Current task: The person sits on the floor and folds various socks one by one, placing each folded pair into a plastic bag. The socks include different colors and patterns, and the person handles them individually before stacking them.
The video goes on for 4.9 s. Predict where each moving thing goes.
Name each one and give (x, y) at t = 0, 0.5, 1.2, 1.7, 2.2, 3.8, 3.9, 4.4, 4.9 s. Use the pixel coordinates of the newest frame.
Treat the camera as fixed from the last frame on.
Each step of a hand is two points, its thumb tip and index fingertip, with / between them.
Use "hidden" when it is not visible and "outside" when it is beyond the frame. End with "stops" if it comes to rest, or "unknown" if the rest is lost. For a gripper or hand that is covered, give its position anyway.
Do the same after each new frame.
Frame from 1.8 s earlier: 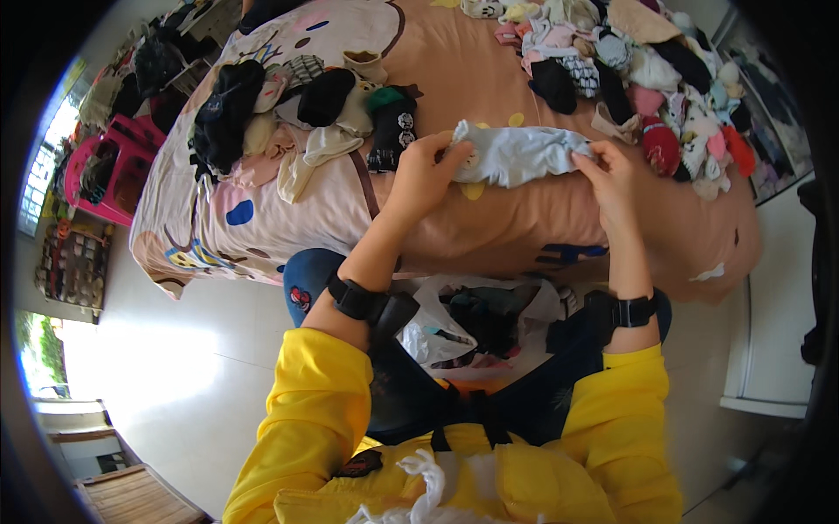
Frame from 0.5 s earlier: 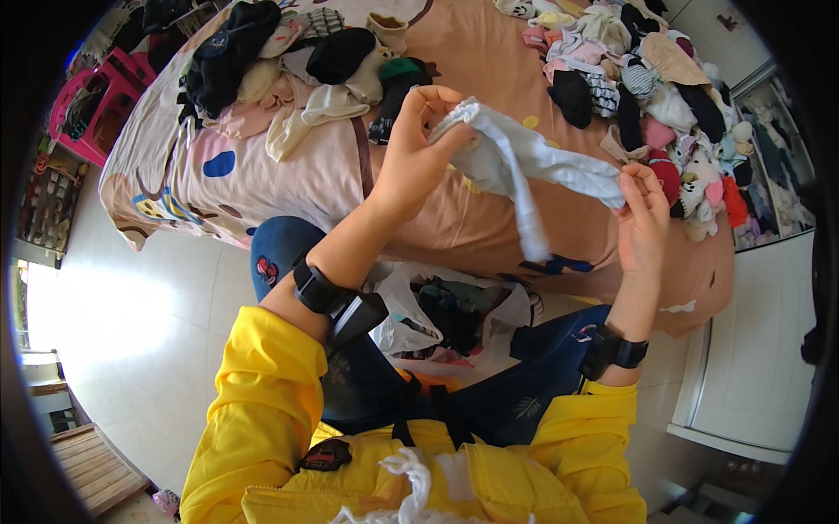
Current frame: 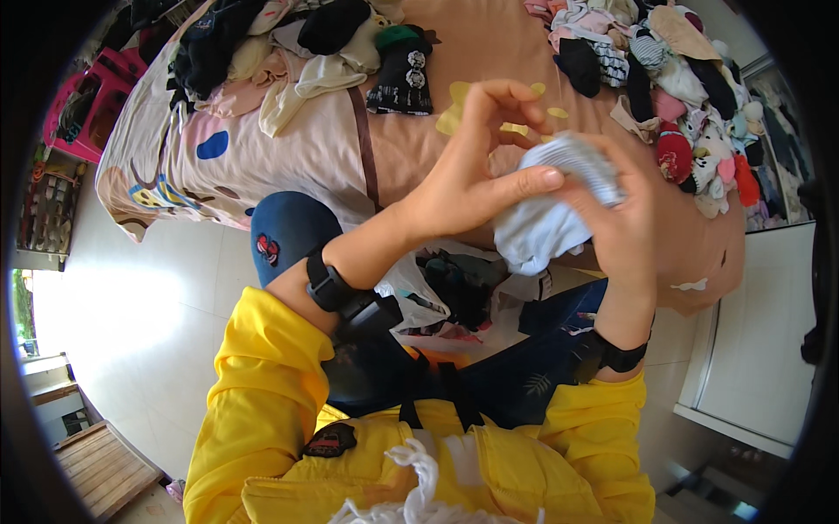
light blue pair of socks: (551, 203) (535, 149) (545, 151) (530, 155) (565, 154) (484, 277) (482, 280) (442, 276) (443, 288)
white plastic bag: (452, 299) (452, 299) (452, 299) (452, 299) (452, 299) (438, 310) stops
left hand: (557, 192)/(539, 106) (487, 130)/(478, 107) (473, 140)/(465, 120) (470, 140)/(449, 124) (454, 122)/(453, 111) (388, 289)/(384, 262) (387, 286)/(381, 257) (393, 276)/(393, 245) (419, 269)/(421, 256)
right hand: (557, 183)/(570, 129) (604, 152)/(614, 139) (623, 147)/(627, 143) (584, 168)/(591, 153) (630, 183)/(641, 199) (510, 283)/(498, 263) (509, 284)/(495, 262) (462, 282)/(460, 269) (481, 260)/(480, 255)

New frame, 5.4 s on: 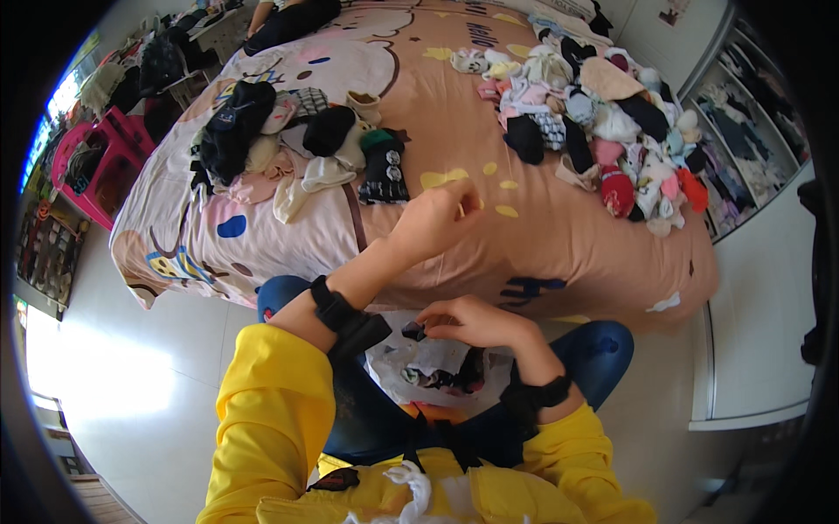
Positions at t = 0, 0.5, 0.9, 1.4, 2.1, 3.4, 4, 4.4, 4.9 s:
black and white striped sock: (579, 107) (579, 107) (580, 95) (486, 170) (479, 192) (465, 210) (455, 188) (454, 176) (464, 192)
black and white striped sock: hidden hidden hidden hidden hidden (511, 201) (543, 176) (551, 172) (498, 177)
left hand: (478, 216)/(469, 208) (485, 214)/(477, 210) (487, 191)/(482, 181) (477, 177)/(479, 165) (480, 199)/(470, 193) (469, 195)/(494, 193) (445, 184)/(450, 162) (474, 189)/(460, 141) (456, 185)/(448, 172)
right hand: (434, 333)/(425, 322) (545, 146)/(545, 145) (583, 103)/(593, 94) (509, 180)/(511, 168) (490, 211)/(492, 193) (526, 169)/(514, 172) (587, 154)/(581, 143) (588, 151)/(570, 133) (563, 182)/(545, 168)

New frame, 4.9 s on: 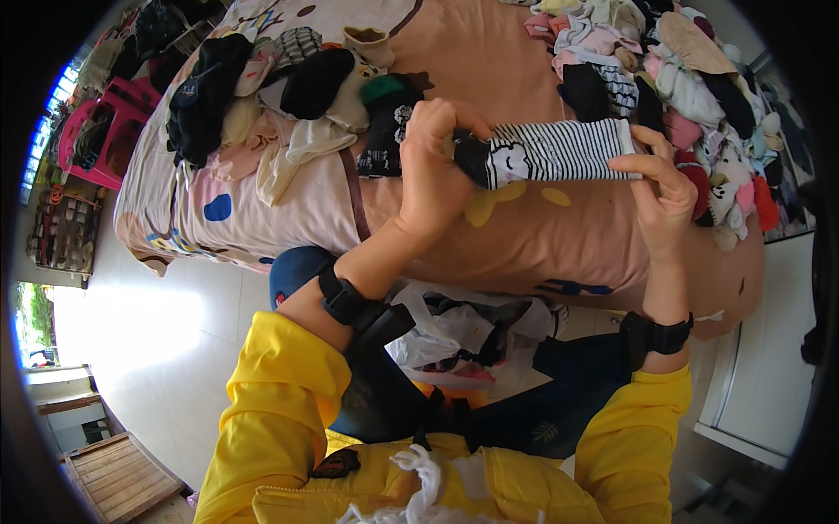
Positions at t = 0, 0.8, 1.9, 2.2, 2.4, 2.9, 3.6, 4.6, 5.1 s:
black and white striped sock: (502, 168) (521, 205) (586, 157) (594, 170) (591, 170) (583, 167) (558, 206) (540, 239) (547, 241)
left hand: (492, 154)/(481, 139) (524, 190)/(516, 183) (522, 154)/(525, 159) (506, 154)/(502, 159) (509, 164)/(504, 164) (553, 202)/(523, 126) (564, 217)/(555, 189) (509, 157)/(590, 181) (566, 215)/(561, 195)
right hand: (634, 170)/(615, 150) (514, 209)/(527, 167) (656, 145)/(644, 132) (651, 158)/(659, 146) (637, 152)/(641, 144) (618, 173)/(625, 121) (578, 220)/(568, 197) (551, 220)/(565, 211) (562, 219)/(572, 200)

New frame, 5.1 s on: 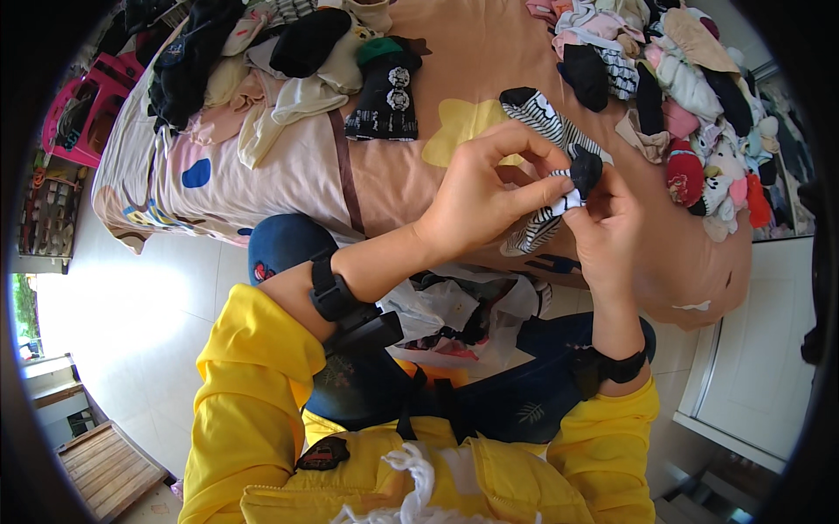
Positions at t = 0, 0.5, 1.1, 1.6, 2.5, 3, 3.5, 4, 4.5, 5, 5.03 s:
black and white striped sock: (554, 206) (563, 190) (559, 214) (555, 220) (560, 210) (546, 210) (548, 219) (538, 221) (531, 170) (552, 146) (555, 146)
left hand: (566, 186)/(561, 166) (539, 138)/(542, 142) (565, 191)/(561, 156) (559, 191)/(555, 160) (561, 170)/(552, 159) (553, 182)/(554, 173) (551, 186)/(551, 184) (548, 193)/(548, 188) (498, 95)/(512, 101) (494, 114)/(481, 110) (493, 114)/(479, 110)
right hand: (561, 191)/(571, 172) (597, 187)/(603, 175) (579, 187)/(594, 174) (568, 189)/(587, 187) (587, 181)/(599, 176) (569, 187)/(572, 174) (560, 199)/(566, 185) (552, 204)/(561, 195) (534, 206)/(525, 186) (618, 178)/(609, 170) (623, 177)/(614, 169)

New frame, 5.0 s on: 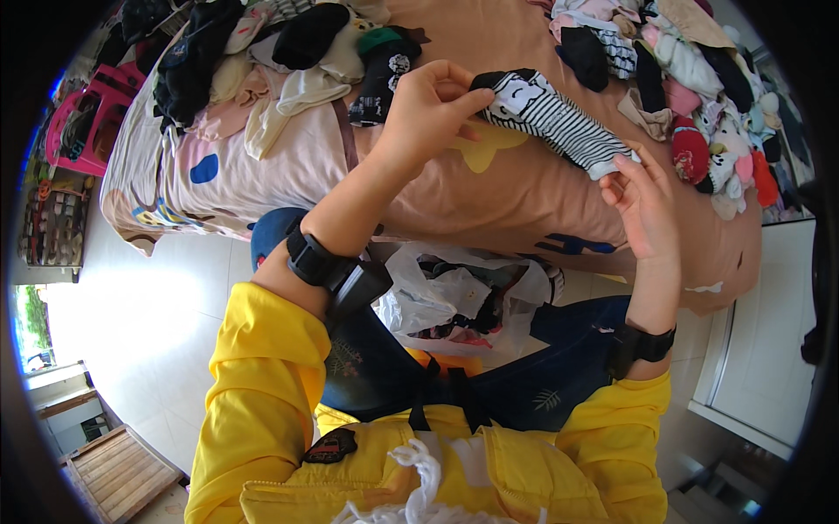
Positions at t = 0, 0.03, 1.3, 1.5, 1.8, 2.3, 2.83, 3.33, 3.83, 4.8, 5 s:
light blue pair of socks: (452, 292) (452, 292) (452, 292) (452, 292) (452, 292) (440, 293) (456, 281) (520, 279) (539, 199) (511, 176) (484, 215)
black and white striped sock: (553, 122) (556, 122) (489, 334) (480, 332) (459, 327) (418, 316) (418, 316) hidden hidden hidden hidden
white plastic bag: (461, 299) (461, 299) (461, 299) (461, 299) (467, 309) (460, 304) (451, 307) (446, 320) stops
left hand: (494, 95)/(482, 93) (493, 95)/(481, 93) (491, 319)/(486, 312) (416, 357)/(413, 330) (389, 364)/(378, 344) (372, 330)/(381, 317) (368, 330)/(381, 304) (478, 323)/(498, 255) (502, 207)/(495, 187) (480, 206)/(489, 166) (477, 189)/(474, 159)
right hand: (622, 154)/(613, 147) (627, 153)/(618, 146) (499, 335)/(494, 318) (485, 325)/(486, 314) (428, 326)/(429, 312) (470, 313)/(447, 289) (471, 268)/(463, 259) (530, 295)/(510, 256) (605, 193)/(589, 165) (514, 205)/(510, 191) (488, 276)/(491, 274)

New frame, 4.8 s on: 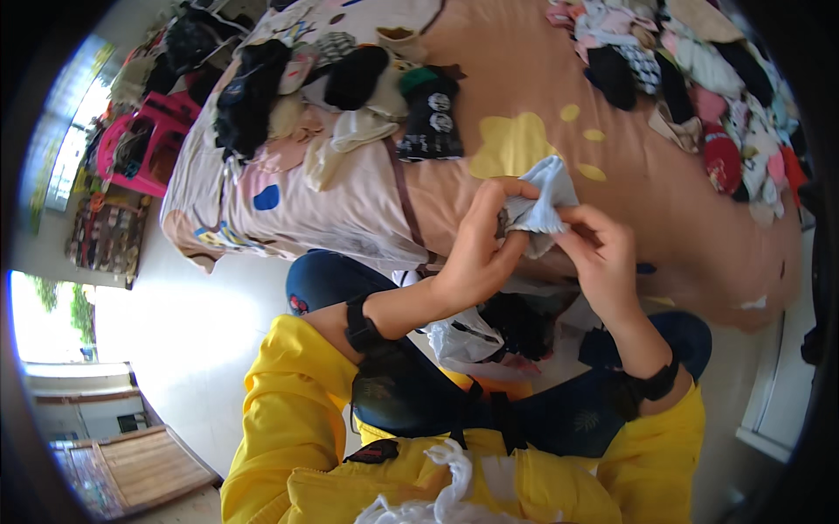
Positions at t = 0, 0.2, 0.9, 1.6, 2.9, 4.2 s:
light blue pair of socks: (541, 203) (522, 239) (552, 245) (543, 211) hidden (413, 95)
white plastic bag: (492, 334) (492, 334) (492, 334) (492, 334) (491, 336) (511, 331)
left hand: (522, 233)/(528, 194) (519, 217)/(514, 189) (540, 219)/(560, 196) (534, 212)/(528, 177) (492, 349)/(511, 326) (461, 327)/(480, 292)
right hand: (552, 231)/(548, 217) (527, 298)/(530, 296) (601, 190)/(583, 193) (567, 233)/(604, 133) (548, 312)/(547, 313) (500, 279)/(499, 269)

